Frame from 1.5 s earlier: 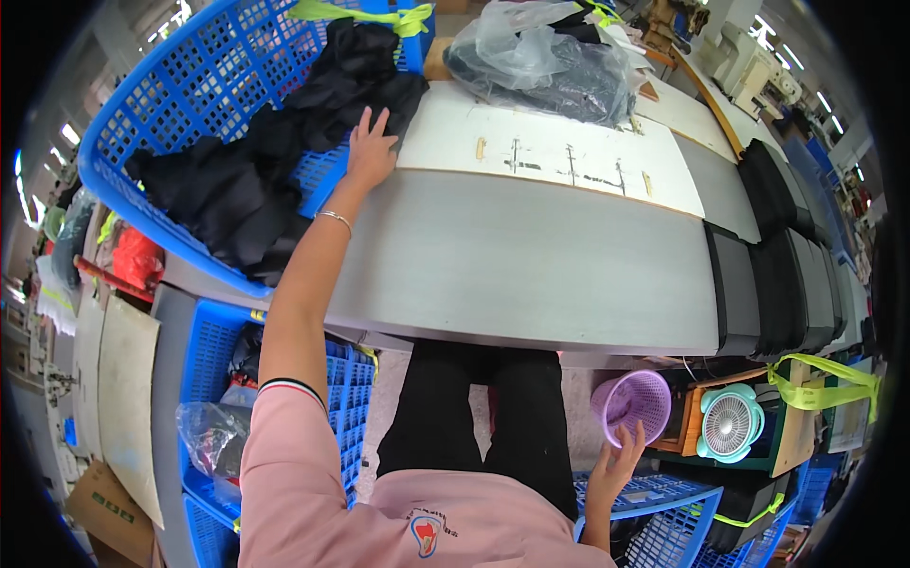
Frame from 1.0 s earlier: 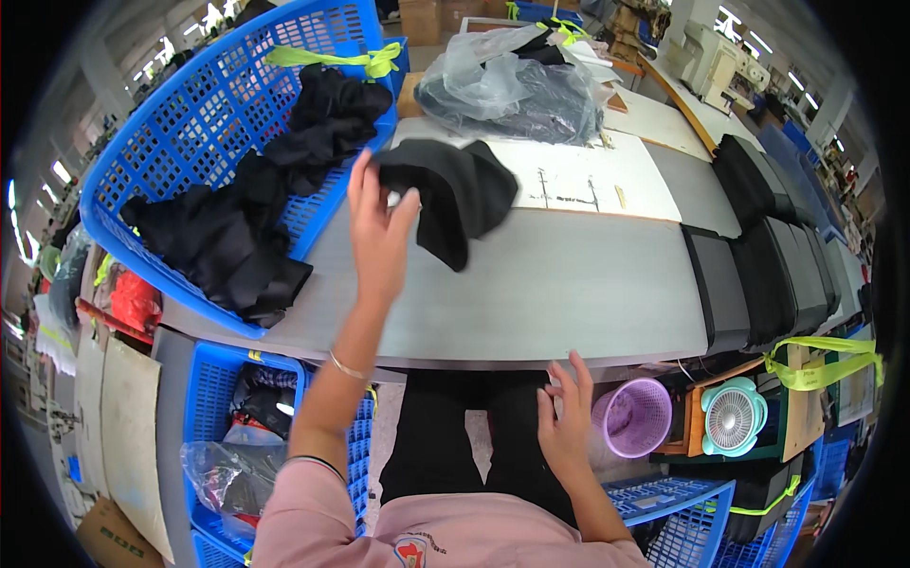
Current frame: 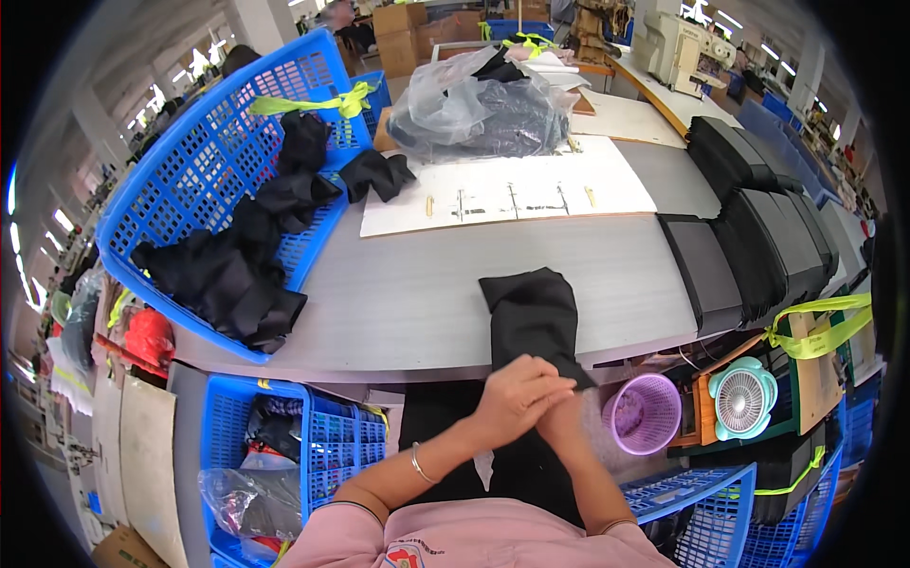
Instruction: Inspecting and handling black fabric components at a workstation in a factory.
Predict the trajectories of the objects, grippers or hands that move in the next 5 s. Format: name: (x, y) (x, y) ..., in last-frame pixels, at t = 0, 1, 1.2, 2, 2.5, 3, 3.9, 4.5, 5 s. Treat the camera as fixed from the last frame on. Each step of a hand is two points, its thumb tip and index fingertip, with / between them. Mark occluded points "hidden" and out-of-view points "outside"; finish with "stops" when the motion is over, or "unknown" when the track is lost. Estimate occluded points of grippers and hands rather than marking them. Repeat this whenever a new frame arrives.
black fabric sleeve with loop: (533, 324) (569, 381) (565, 403) (601, 362) (542, 345) (450, 331) (525, 453) (456, 420) (459, 432)
left hand: (561, 396)/(568, 385) (586, 417)/(538, 328) (559, 427)/(552, 341) (567, 456)/(583, 439) (498, 328)/(511, 327) (414, 291)/(424, 290) (503, 401)/(526, 407) (481, 329)/(486, 315) (467, 360)/(479, 343)
right hand: (528, 396)/(527, 384) (530, 357)/(534, 338) (527, 362)/(534, 340) (565, 375)/(575, 356) (517, 363)/(519, 347) (549, 408)/(577, 368) (518, 366)/(515, 382) (551, 404)/(530, 406) (539, 414)/(529, 407)

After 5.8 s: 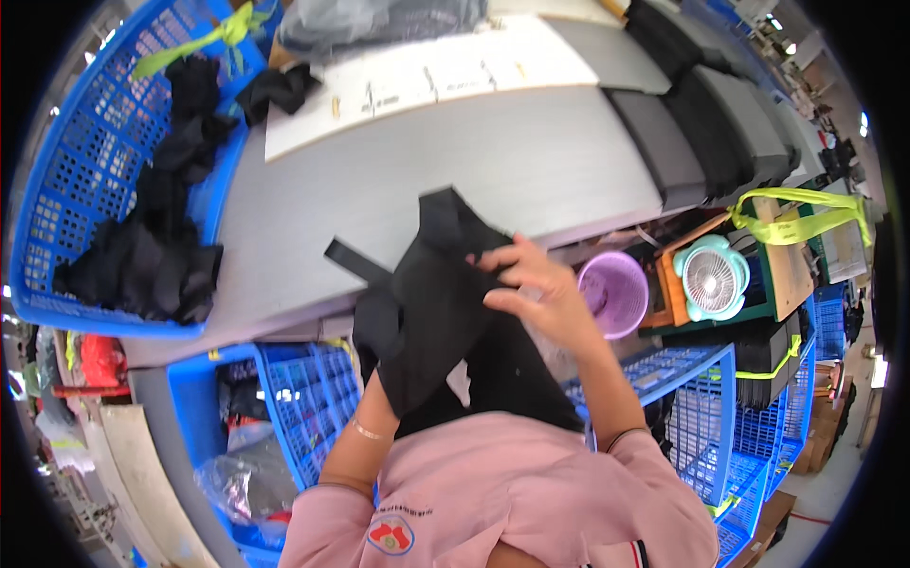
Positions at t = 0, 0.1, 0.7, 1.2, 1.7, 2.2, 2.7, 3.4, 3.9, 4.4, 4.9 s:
black fabric sleeve with loop: (431, 298) (424, 276) (460, 173) (485, 173) (495, 182) (464, 173) (446, 160) stops
dark gray stiffener panel: (658, 145) (658, 145) (658, 145) (658, 145) (658, 145) (658, 145) (658, 145) (648, 140) (565, 297) (530, 310) (507, 294)
left hand: (420, 301)/(444, 281) (412, 286)/(436, 265) (385, 227)/(378, 212) (426, 182)/(457, 183) (455, 189)/(492, 185) (415, 210)/(399, 198) (396, 223)/(372, 202) (450, 288)/(450, 270) (538, 297)/(577, 305) (549, 318)/(562, 280) (428, 228)/(422, 201)
right hand: (491, 308)/(500, 292) (506, 277)/(519, 270) (538, 199)/(534, 187) (506, 214)/(501, 208) (540, 217)/(534, 209) (538, 209)/(556, 205) (525, 216)/(541, 182) (659, 161)/(664, 167) (551, 364)/(554, 356) (568, 368)/(584, 353) (539, 329)/(543, 292)

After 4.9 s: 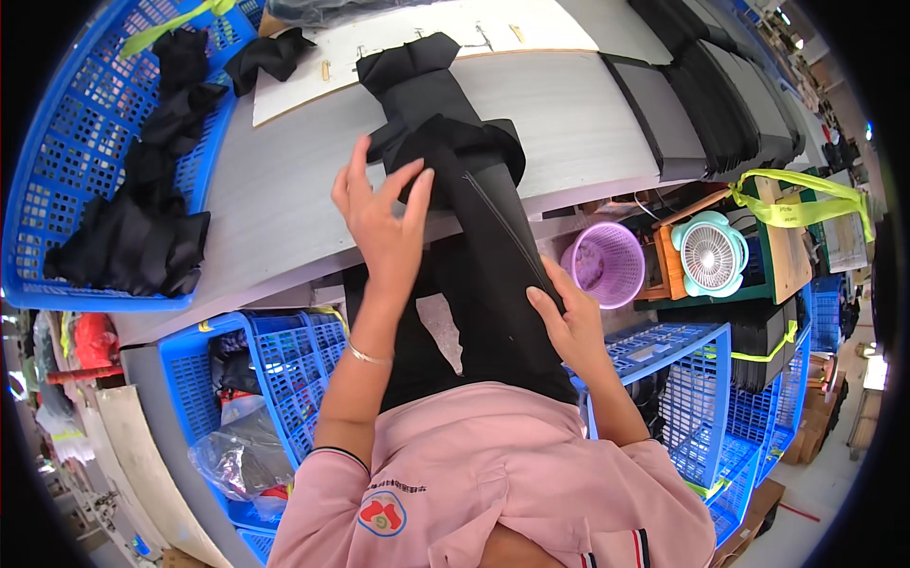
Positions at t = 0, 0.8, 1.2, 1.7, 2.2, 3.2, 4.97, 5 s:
black fabric sleeve with loop: (434, 111) (524, 158) (519, 149) (499, 158) (496, 162) (495, 152) (443, 230) (447, 227)
dark gray stiffener panel: (500, 256) (525, 261) (534, 259) (544, 266) (524, 275) hidden hidden hidden
left hand: (418, 187)/(412, 159) (501, 284)/(492, 211) (511, 258)/(509, 198) (517, 265)/(520, 207) (486, 260)/(504, 223) (428, 250)/(424, 220) (433, 279)/(433, 265) (436, 282)/(435, 265)
right hand: (534, 293)/(538, 255) (542, 179)/(530, 171) (552, 182)/(528, 173) (554, 188)/(525, 176) (538, 201)/(516, 191) (481, 204)/(483, 187) (530, 303)/(530, 285) (543, 287)/(544, 274)

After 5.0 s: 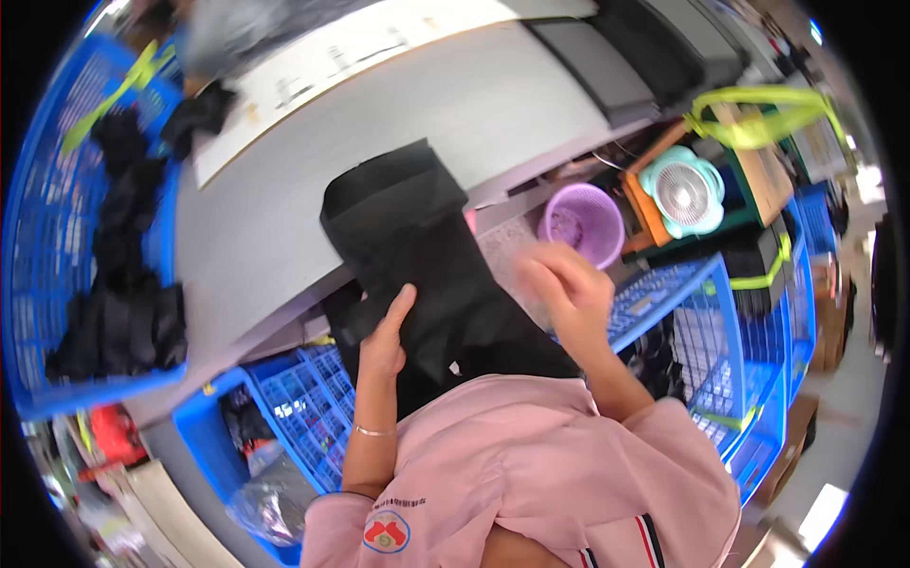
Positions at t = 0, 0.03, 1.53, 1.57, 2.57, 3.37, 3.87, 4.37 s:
black fabric sleeve with loop: (398, 241) (401, 238) (681, 394) (679, 398) hidden hidden hidden hidden
black fabric sleeve with loop: (198, 116) (198, 116) (198, 116) (198, 116) (198, 116) (387, 195) (424, 197) (468, 242)
left hand: (404, 291)/(402, 276) (406, 293)/(403, 276) (448, 264)/(451, 245) (434, 264)/(437, 247) (215, 153)/(197, 146) (424, 264)/(412, 221) (505, 280)/(513, 260) (491, 279)/(463, 217)
right hand: (498, 295)/(494, 276) (507, 275)/(506, 261) (693, 396)/(700, 389) (695, 403)/(702, 397) (577, 275)/(570, 250) (442, 231)/(434, 195) (434, 270)/(436, 252) (451, 220)/(444, 208)

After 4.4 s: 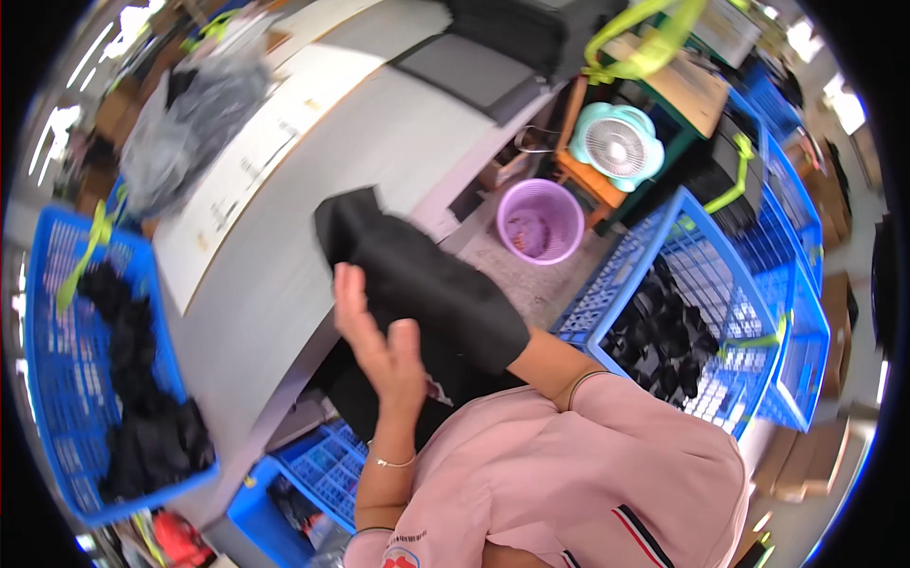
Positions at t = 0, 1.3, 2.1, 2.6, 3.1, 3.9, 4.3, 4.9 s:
black fabric sleeve with loop: (419, 284) (295, 329) (402, 350) (424, 362) (366, 362) (352, 368) (325, 360) (289, 286)
left hand: (409, 321)/(365, 278) (232, 274)/(239, 272) (314, 316)/(331, 304) (435, 386)/(446, 346) (301, 325)/(309, 299) (301, 345)/(316, 319) (323, 359)/(329, 330) (303, 326)/(304, 306)
right hand: (380, 277)/(375, 267) (383, 415)/(349, 375) (387, 293)/(378, 299) (349, 357)/(373, 364) (383, 409)/(378, 404) (353, 268)/(348, 283) (358, 303)/(341, 259) (303, 205)/(303, 200)

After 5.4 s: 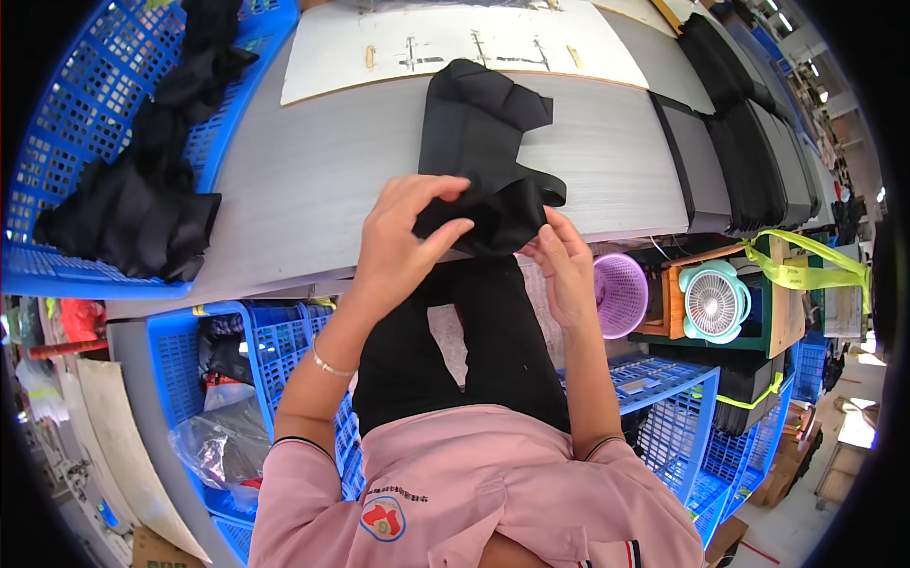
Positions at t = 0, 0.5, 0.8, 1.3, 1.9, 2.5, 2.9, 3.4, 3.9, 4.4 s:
black fabric sleeve with loop: (483, 156) (499, 159) (486, 156) (475, 138) (500, 136) (484, 139) (490, 138) (490, 138) (490, 138) (482, 124)
dark gray stiffener panel: (694, 159) (694, 159) (694, 159) (694, 159) (694, 159) (694, 159) (682, 158) (592, 261) (554, 284) (527, 277)
left hand: (463, 222)/(458, 191) (469, 210)/(467, 199) (433, 177)/(430, 175) (433, 186)/(420, 174) (506, 151)/(502, 142) (473, 137)/(459, 126) (478, 209)/(467, 169) (567, 297)/(586, 298) (576, 298)/(574, 285) (461, 172)/(466, 158)
right hand: (544, 231)/(532, 211) (519, 233)/(500, 207) (532, 198)/(548, 209) (541, 190)/(549, 184) (540, 209)/(545, 185) (614, 219)/(619, 205) (696, 174)/(696, 174) (583, 337)/(584, 324) (573, 353)/(605, 329) (542, 316)/(551, 272)

